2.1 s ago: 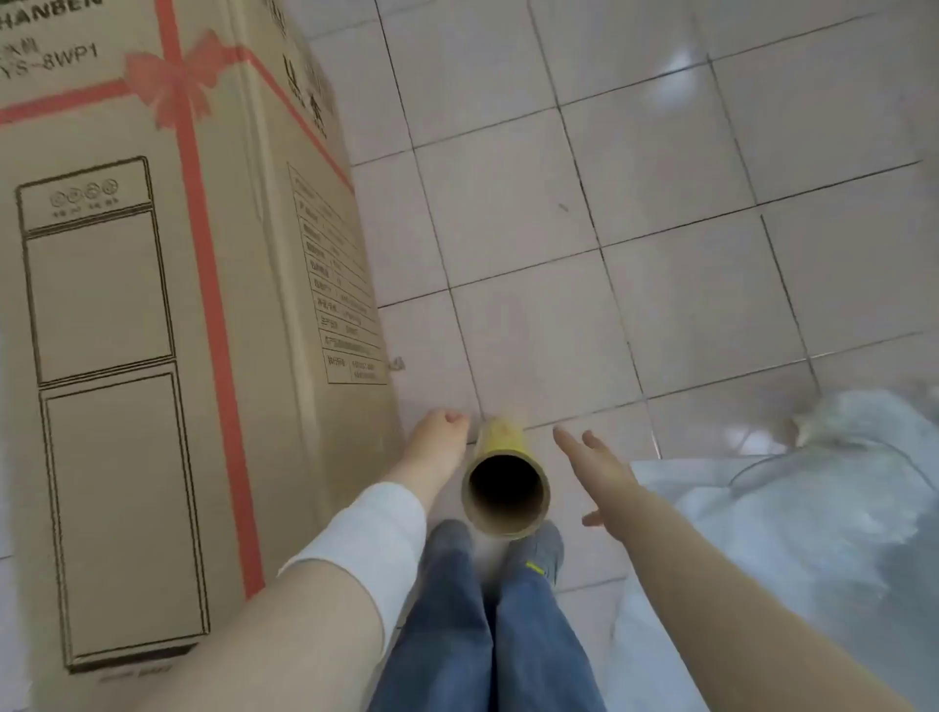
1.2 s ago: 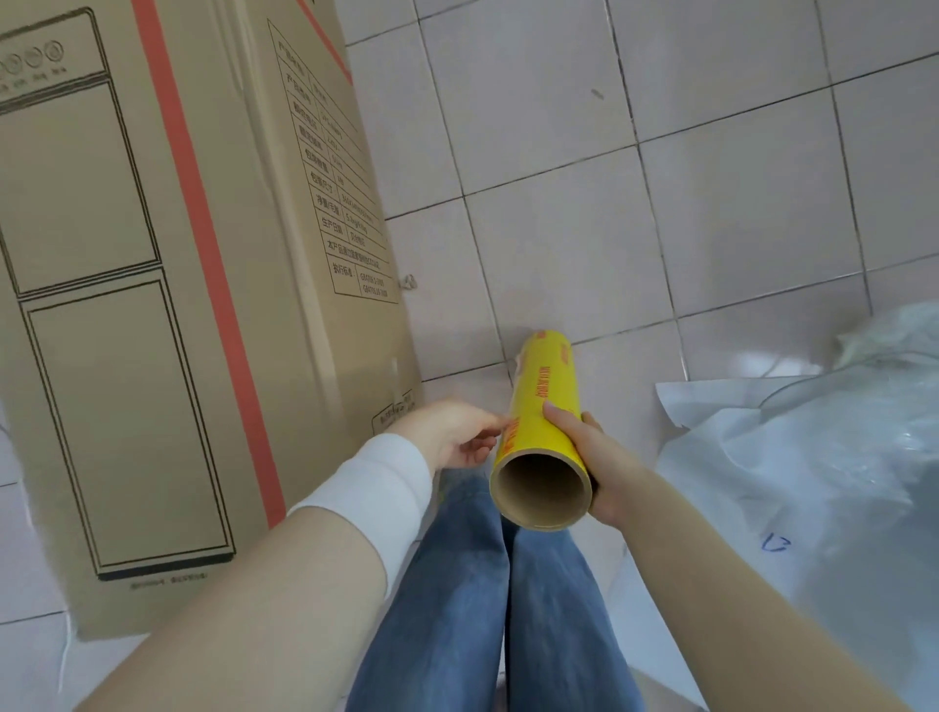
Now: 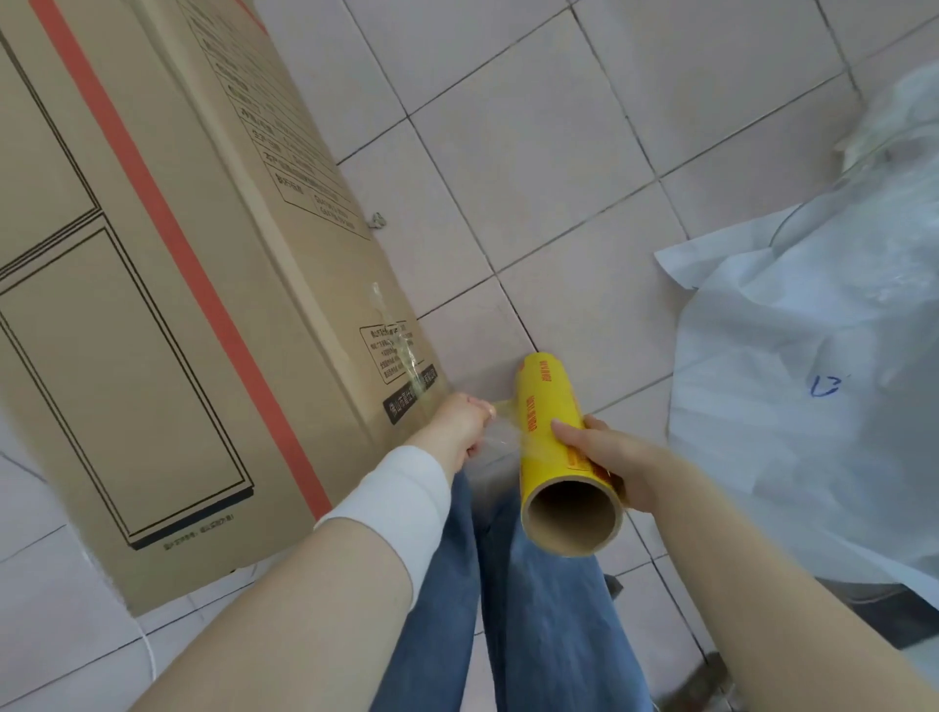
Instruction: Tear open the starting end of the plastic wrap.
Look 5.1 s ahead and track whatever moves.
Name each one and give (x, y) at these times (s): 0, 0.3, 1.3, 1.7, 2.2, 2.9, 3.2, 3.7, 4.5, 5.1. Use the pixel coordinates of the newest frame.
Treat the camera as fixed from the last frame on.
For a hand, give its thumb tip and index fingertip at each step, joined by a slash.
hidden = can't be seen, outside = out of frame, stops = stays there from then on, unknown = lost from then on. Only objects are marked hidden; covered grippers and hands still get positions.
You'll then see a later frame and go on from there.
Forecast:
yellow roll of plastic wrap: (559, 449) (548, 433) (698, 289) (717, 307) (721, 325) (702, 346) (697, 362) (677, 371) (665, 387) (642, 401)
left hand: (481, 414)/(490, 412) (486, 392)/(496, 391) (700, 277)/(624, 270) (623, 202)/(641, 217) (615, 152)/(627, 186) (605, 142)/(616, 169) (595, 158)/(610, 168) (569, 140)/(574, 161) (510, 107)/(520, 119) (556, 383)/(549, 389)
right hand: (546, 416)/(570, 412) (556, 392)/(535, 424) (740, 359)/(689, 274) (731, 364)/(676, 285) (727, 369)/(685, 293) (715, 390)/(678, 304) (727, 420)/(669, 327) (711, 436)/(657, 326) (663, 386)/(649, 334) (663, 350)/(614, 366)

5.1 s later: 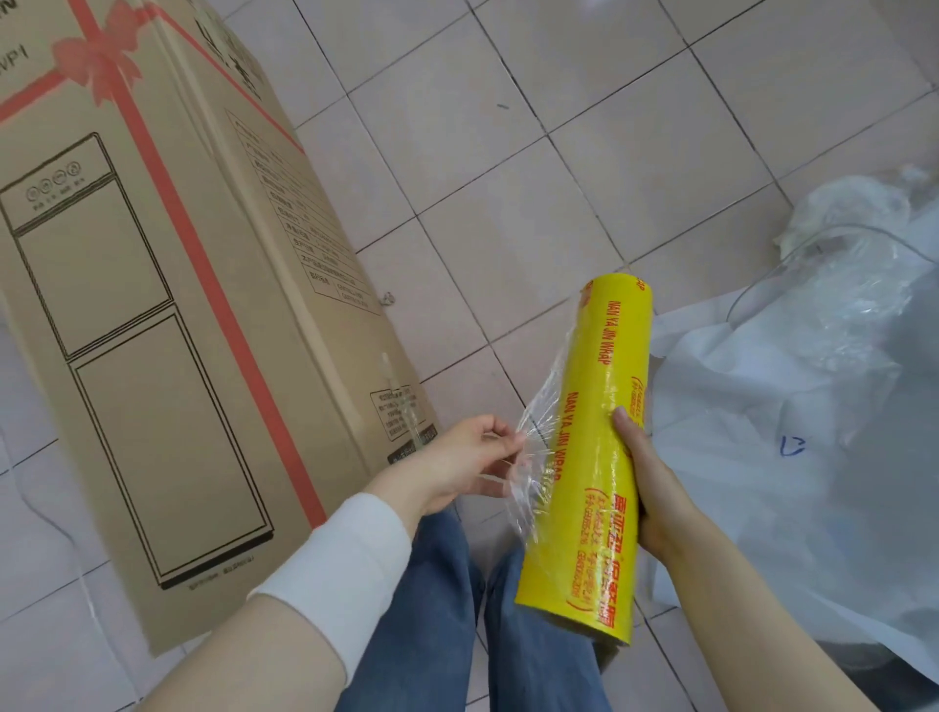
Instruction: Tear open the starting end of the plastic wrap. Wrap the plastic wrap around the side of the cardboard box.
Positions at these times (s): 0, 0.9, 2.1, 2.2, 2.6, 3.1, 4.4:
yellow roll of plastic wrap: (594, 455) (560, 493) (468, 538) (462, 543) (438, 550) (427, 556) (439, 534)
left hand: (525, 440)/(519, 445) (494, 475)/(486, 472) (362, 453)/(361, 465) (359, 456)/(358, 470) (366, 463)/(360, 453) (392, 518)/(417, 507) (456, 439)/(444, 439)
right hand: (608, 414)/(578, 426) (579, 441)/(551, 466) (483, 484)/(474, 514) (476, 487)/(468, 518) (458, 498)/(443, 529) (453, 500)/(436, 528) (471, 468)/(482, 482)

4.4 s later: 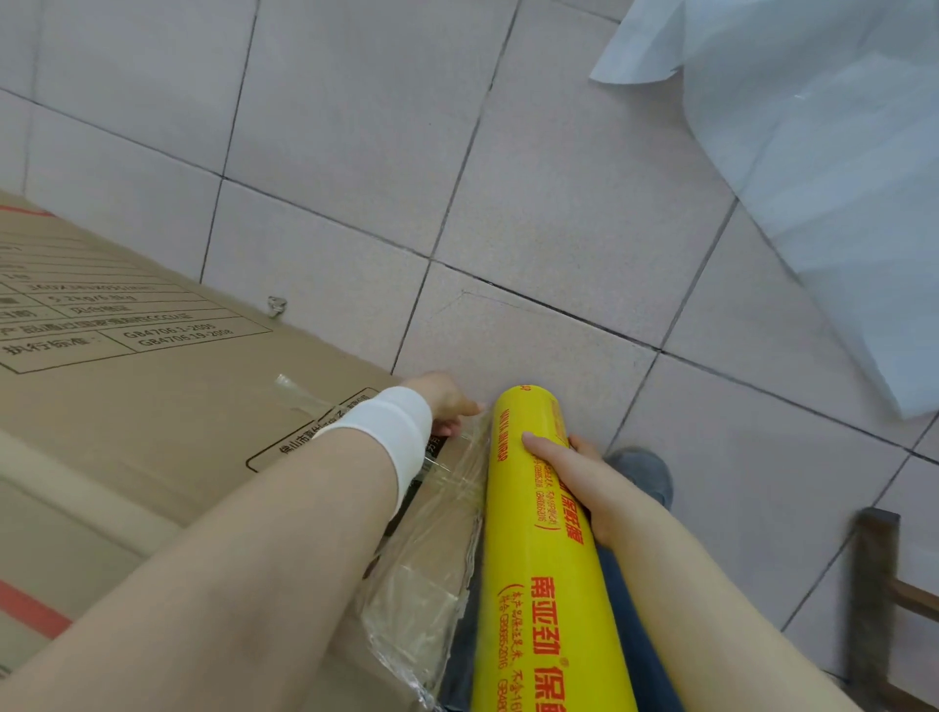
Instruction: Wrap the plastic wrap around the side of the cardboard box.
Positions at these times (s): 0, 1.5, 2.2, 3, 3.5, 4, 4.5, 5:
yellow roll of plastic wrap: (540, 558) (536, 563) (538, 585) (547, 648) (514, 674) outside outside outside
left hand: (479, 409)/(462, 422) (465, 422)/(448, 407) (489, 475)/(479, 436) (468, 564)/(469, 529) (468, 651)/(478, 584) outside outside outside
right hand: (517, 438)/(551, 438) (521, 446)/(536, 464) (527, 456)/(540, 476) (533, 566)/(553, 575) (533, 644)/(490, 645) (485, 670)/(499, 668) outside outside

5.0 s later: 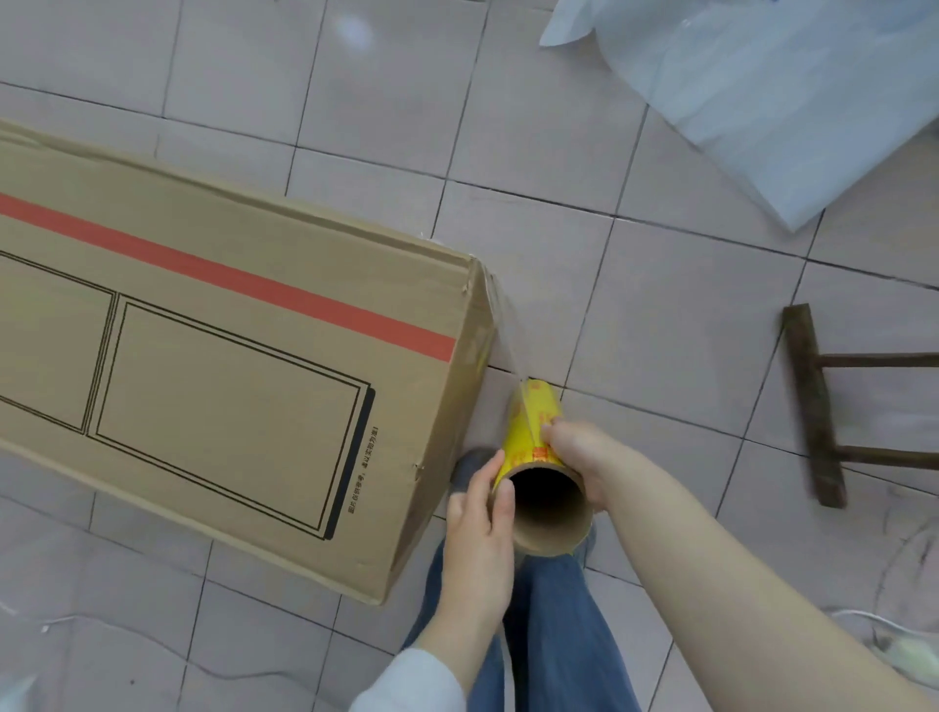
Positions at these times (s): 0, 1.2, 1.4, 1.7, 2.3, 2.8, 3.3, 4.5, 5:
yellow roll of plastic wrap: (540, 465) (503, 543) (485, 570) (478, 588) (460, 611) (407, 675) (389, 698) outside (324, 711)
left hand: (510, 473)/(513, 442) (490, 555)/(503, 513) (450, 595)/(457, 573) (422, 636)/(435, 644) (416, 638)/(446, 578) (399, 710)/(412, 618) outside/(364, 693) outside outside/(336, 687)
right hand: (547, 426)/(542, 431) (534, 516)/(496, 515) (500, 519)/(504, 507) (498, 547)/(475, 570) (488, 560)/(465, 581) (440, 593)/(425, 610) (423, 638)/(397, 647) (382, 660)/(384, 652) (363, 674)/(336, 671)

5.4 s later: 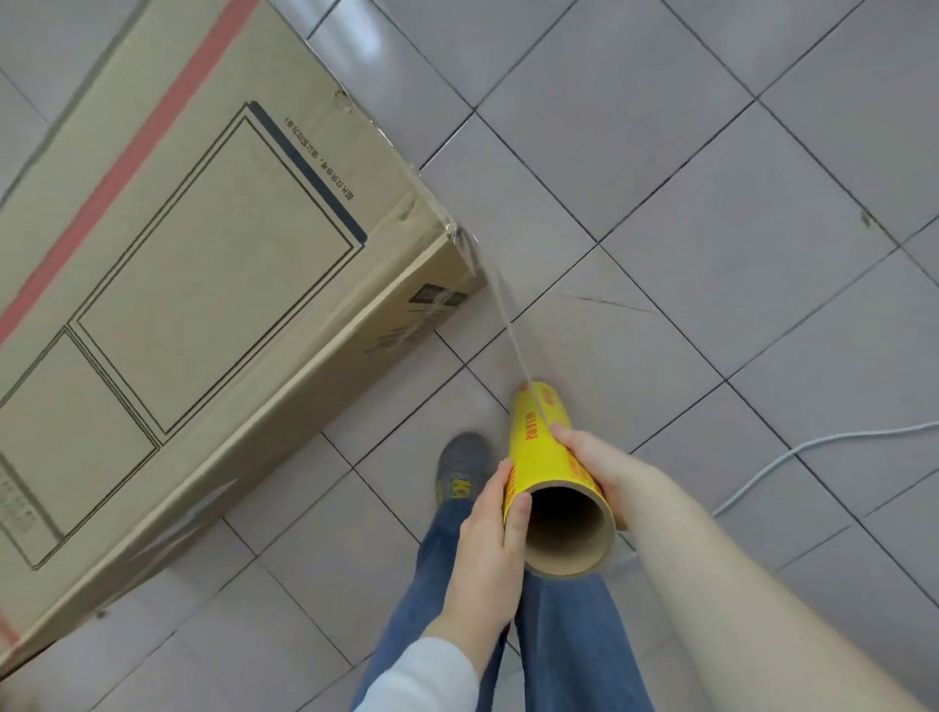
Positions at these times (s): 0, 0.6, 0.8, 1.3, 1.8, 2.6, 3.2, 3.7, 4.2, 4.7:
yellow roll of plastic wrap: (555, 476) (473, 495) (444, 496) (373, 520) (339, 533) (284, 566) (220, 600) (207, 621) (184, 641) (156, 661)
left hand: (532, 482)/(516, 452) (460, 509)/(465, 457) (451, 504)/(438, 455) (333, 540)/(354, 500) (327, 561)/(357, 491) (272, 612)/(318, 534) (161, 646)/(210, 557) (136, 651)/(182, 602) (158, 677)/(209, 613) (79, 699)/(117, 652)
right hand: (542, 428)/(543, 461) (477, 441)/(466, 471) (464, 436)/(436, 470) (422, 501)/(382, 517) (384, 499)/(358, 510) (327, 522)/(296, 539) (264, 552)/(248, 560) (254, 588)/(234, 586) (234, 584)/(211, 597) (193, 623)/(205, 620)

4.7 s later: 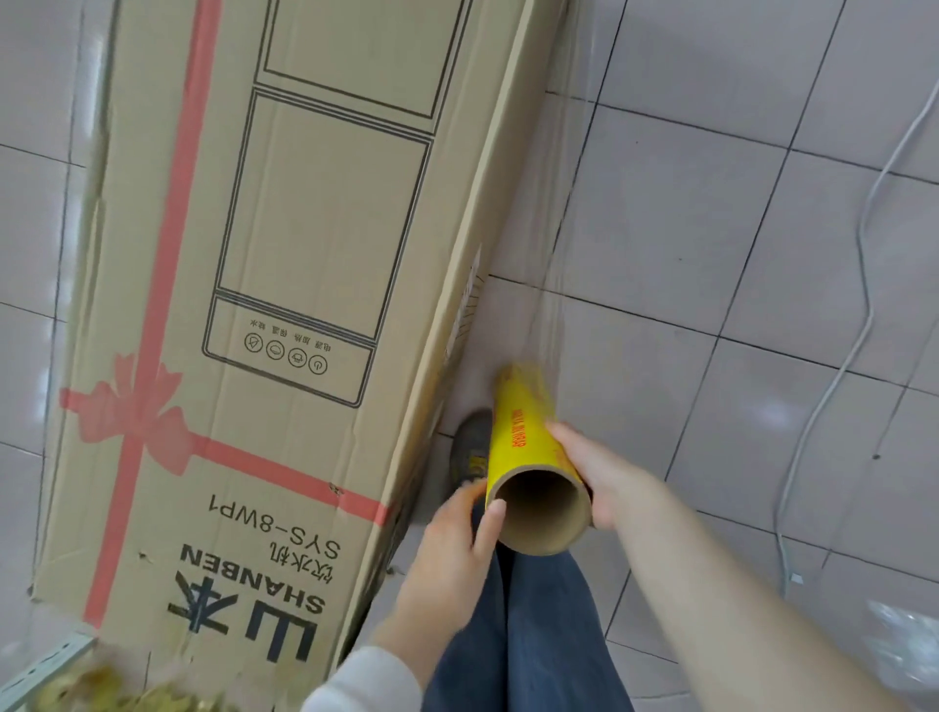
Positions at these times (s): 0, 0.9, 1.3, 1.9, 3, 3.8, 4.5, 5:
yellow roll of plastic wrap: (531, 458) (496, 544) (497, 555) (478, 590) (450, 666) (441, 679) outside outside
left hand: (501, 492)/(491, 459) (483, 554)/(450, 483) (478, 582)/(463, 521) (487, 619)/(479, 539) (428, 706)/(425, 656) outside/(395, 701) outside outside
right hand: (536, 414)/(532, 435) (510, 480)/(506, 493) (518, 505)/(489, 531) (492, 531)/(477, 554) (463, 611)/(454, 614) (454, 660)/(467, 642) (402, 702)/(379, 707) (375, 704)/(362, 701)

